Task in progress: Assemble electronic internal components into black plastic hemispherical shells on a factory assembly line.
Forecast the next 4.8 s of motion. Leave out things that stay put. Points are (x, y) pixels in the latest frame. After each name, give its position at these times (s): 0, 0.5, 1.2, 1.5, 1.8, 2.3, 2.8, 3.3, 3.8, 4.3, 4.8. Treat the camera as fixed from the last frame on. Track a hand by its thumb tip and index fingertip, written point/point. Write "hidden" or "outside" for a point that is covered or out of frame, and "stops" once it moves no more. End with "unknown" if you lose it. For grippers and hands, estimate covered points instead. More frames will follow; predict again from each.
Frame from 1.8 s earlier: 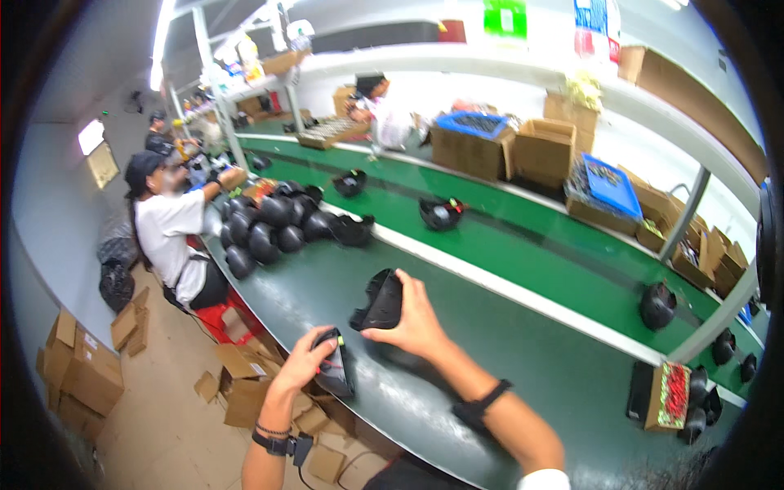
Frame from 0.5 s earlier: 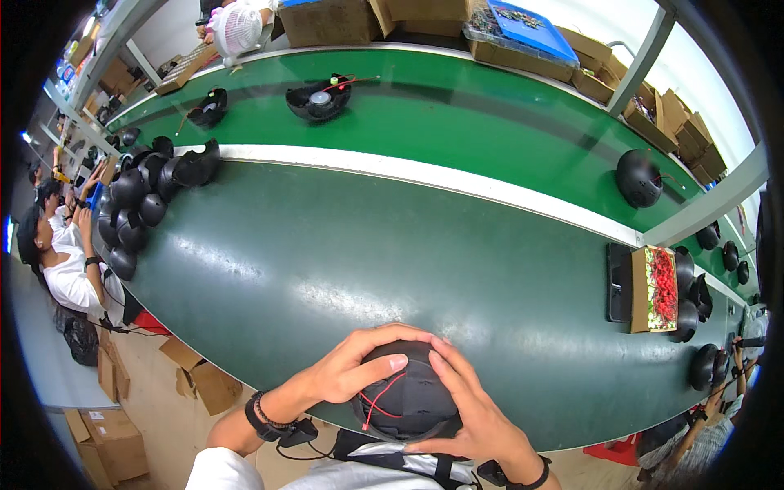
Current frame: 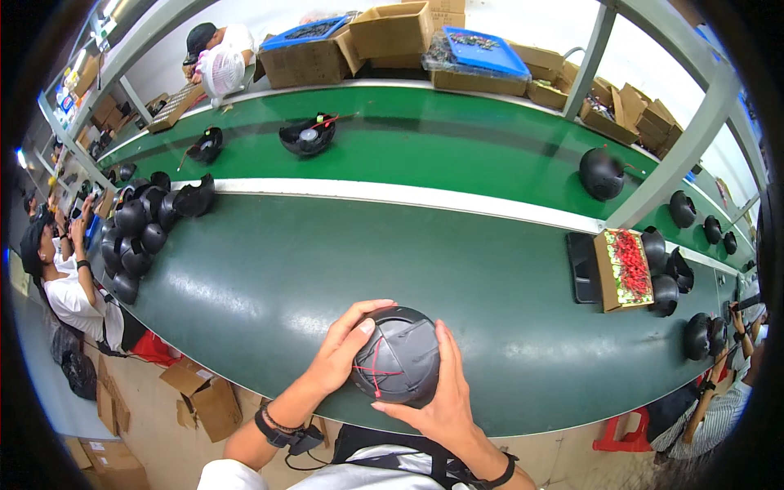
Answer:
black shell with speaker and wires: (376, 356) (415, 256) (543, 157) stops
black cover half shell: (418, 356) (456, 259) (456, 107) stops
black shell with speaker and wires: (307, 136) (307, 136) (307, 136) (384, 204) (412, 348) (423, 356) (432, 358) (427, 350) (438, 350) (442, 351) (445, 354)
left hand: (375, 324)/(394, 305) (400, 223)/(409, 212) (316, 124)/(286, 121) (359, 186)/(376, 166) (445, 324)/(460, 292) (383, 359)/(404, 335) (388, 361)/(401, 348) (410, 369)/(405, 365) (417, 374)/(417, 366) (402, 383)/(401, 341) (435, 361)/(441, 307)
right hand: (380, 403)/(450, 322) (438, 379)/(508, 314) (432, 378)/(481, 323) (487, 334)/(519, 295) (433, 338)/(462, 264) (452, 378)/(433, 329) (422, 378)/(448, 321) (423, 371)/(451, 325) (431, 369)/(461, 327) (432, 363)/(464, 322) (438, 383)/(465, 324)

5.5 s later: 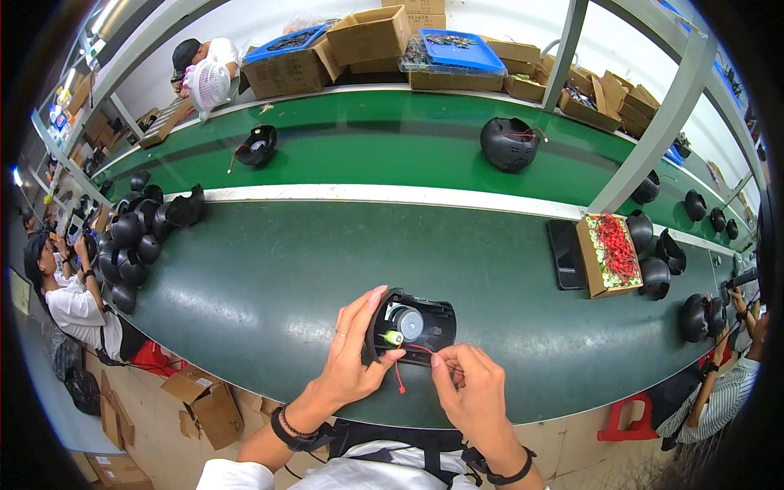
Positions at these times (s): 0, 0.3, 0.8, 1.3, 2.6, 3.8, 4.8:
black shell with speaker and wires: (412, 328) (382, 326) (264, 349) (191, 331) (310, 321) (338, 292) (448, 108)
black cover half shell: (185, 208) (185, 208) (185, 208) (185, 208) (378, 337) (391, 307) (448, 85)
left hand: (407, 352)/(379, 290) (406, 359)/(356, 311) (335, 323)/(333, 292) (252, 300)/(256, 296) (381, 333)/(390, 305) (378, 317)/(394, 299) (323, 130)/(298, 126)
right hand: (434, 362)/(442, 360) (417, 361)/(424, 361) (354, 397)/(349, 376) (252, 273)/(245, 232) (389, 315)/(406, 295) (434, 289)/(430, 278) (451, 268)/(449, 261)

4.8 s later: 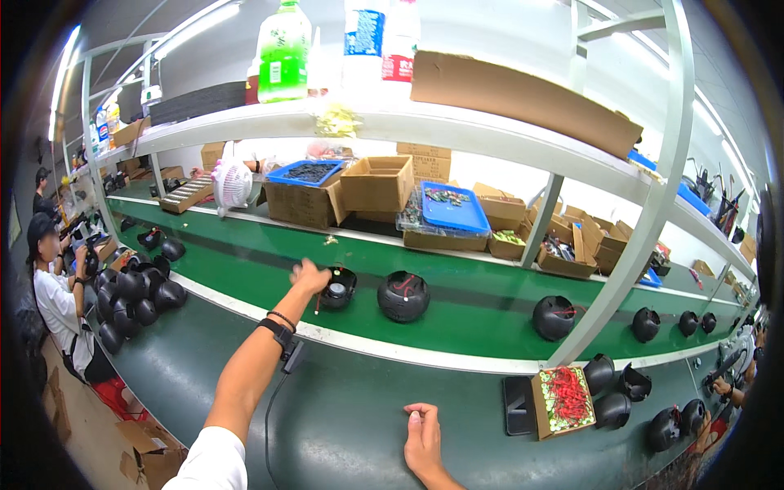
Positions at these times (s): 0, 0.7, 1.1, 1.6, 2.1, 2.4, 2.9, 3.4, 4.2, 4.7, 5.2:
black shell with speaker and wires: (337, 288) (389, 410) (373, 434) (372, 432) (378, 429) (375, 428) (384, 426) (373, 404) (311, 400) (186, 396) (202, 402)
black cover half shell: (170, 295) (170, 295) (170, 295) (170, 295) (170, 295) (170, 295) (170, 295) (170, 295) (170, 295) (170, 295) (201, 309)
left hand: (325, 273)/(305, 263) (351, 454)/(343, 406) (352, 437)/(351, 429) (358, 446)/(355, 444) (363, 446)/(362, 441) (356, 452)/(358, 446) (379, 433)/(391, 403) (360, 408)/(353, 369) (286, 397)/(292, 382) (170, 387)/(180, 380) (193, 397)/(194, 382)
right hand: (411, 415)/(411, 409) (379, 427)/(412, 382) (372, 453)/(382, 408) (371, 451)/(386, 406) (375, 442)/(402, 403) (370, 438)/(396, 402) (371, 449)/(403, 400) (389, 429)/(406, 405) (314, 446)/(318, 444) (242, 421)/(241, 405) (203, 328)/(199, 294)

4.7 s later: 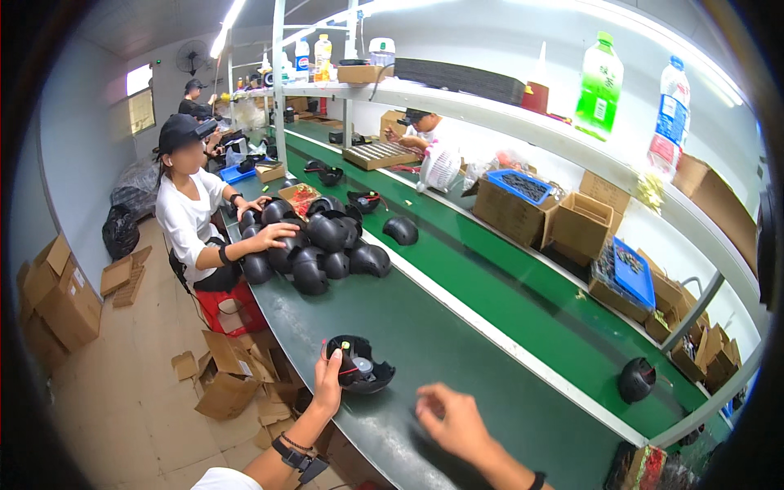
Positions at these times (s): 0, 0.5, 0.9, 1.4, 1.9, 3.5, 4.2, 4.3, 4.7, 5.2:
black shell with speaker and wires: (359, 366) (386, 366) (401, 381) (518, 447) (517, 434) (605, 355) stops
black cover half shell: (369, 260) (390, 276) (469, 387) (523, 458) (530, 445) (613, 340) stops
black cover half shell: hidden hidden hidden hidden hidden (389, 270) (397, 284) (407, 294) (432, 318) (440, 333)
black cover half shell: hidden hidden hidden hidden hidden (344, 296) (358, 306) (366, 313) (388, 338) (397, 360)
black cover half shell: hidden hidden hidden hidden hidden (388, 258) (388, 258) (388, 258) (388, 258) (400, 278)
left hand: (338, 350)/(350, 344) (360, 366)/(364, 351) (373, 368)/(376, 352) (479, 438)/(488, 423) (480, 443)/(491, 428) (335, 285)/(318, 258) (352, 301)/(333, 270) (359, 306)/(339, 276) (384, 331)/(364, 301) (390, 283)/(384, 256)
right hand: (419, 410)/(422, 394) (380, 294)/(389, 260) (445, 404)/(469, 370) outside/(515, 440) outside/(506, 434) (377, 275)/(406, 244) (384, 290)/(401, 265) (392, 299)/(408, 273) (419, 323)/(437, 295) (425, 343)/(445, 309)

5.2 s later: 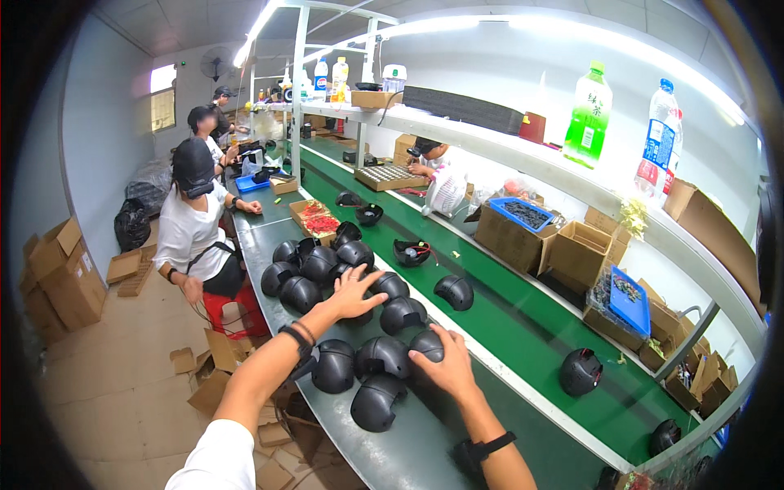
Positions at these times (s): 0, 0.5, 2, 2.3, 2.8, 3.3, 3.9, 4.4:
black shell with speaker and wires: (412, 252) (412, 252) (412, 252) (401, 263) (544, 396) outside (519, 487) (521, 484)
black cover half shell: (426, 347) (422, 342) (429, 376) stops
black cover half shell: (388, 288) (404, 305) (411, 318) stops
black cover half shell: (403, 315) (416, 325) (439, 342) stops
left hand: (386, 298)/(382, 272) (398, 328)/(401, 311) (421, 318)/(416, 295) (389, 266)/(377, 252) (490, 417)/(513, 377) (486, 482)/(475, 481) outside/(481, 484) outside
right hand: (412, 356)/(435, 326) (408, 350)/(437, 324) (505, 371)/(535, 337) (456, 446)/(479, 406) (508, 418)/(538, 407) outside/(524, 484) outside/(521, 478) outside/(531, 477)

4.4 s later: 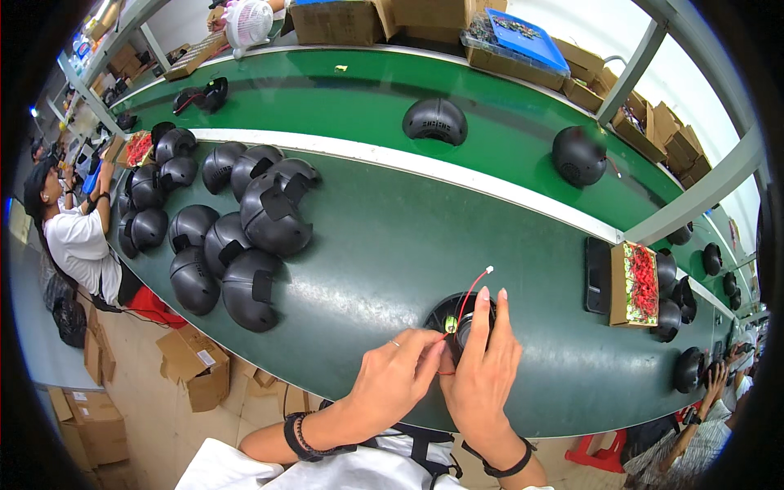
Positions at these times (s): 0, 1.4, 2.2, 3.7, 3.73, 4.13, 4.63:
black shell with speaker and wires: (461, 326) (481, 324) (458, 299) (385, 299) (386, 295) (388, 298) (398, 322)
black cover half shell: (435, 120) (435, 120) (435, 120) (513, 151) (514, 149) (465, 275) (445, 318)
left hand: (437, 348)/(434, 335) (463, 334)/(485, 283) (435, 316)/(438, 247) (400, 276)/(404, 249) (402, 274)/(407, 248) (402, 281)/(416, 251) (419, 308)/(435, 280)
right hand: (449, 345)/(484, 294) (460, 340)/(508, 286) (472, 337)/(478, 326) (490, 151)/(526, 128) (492, 153)/(526, 130) (456, 336)/(487, 268) (427, 384)/(456, 295)

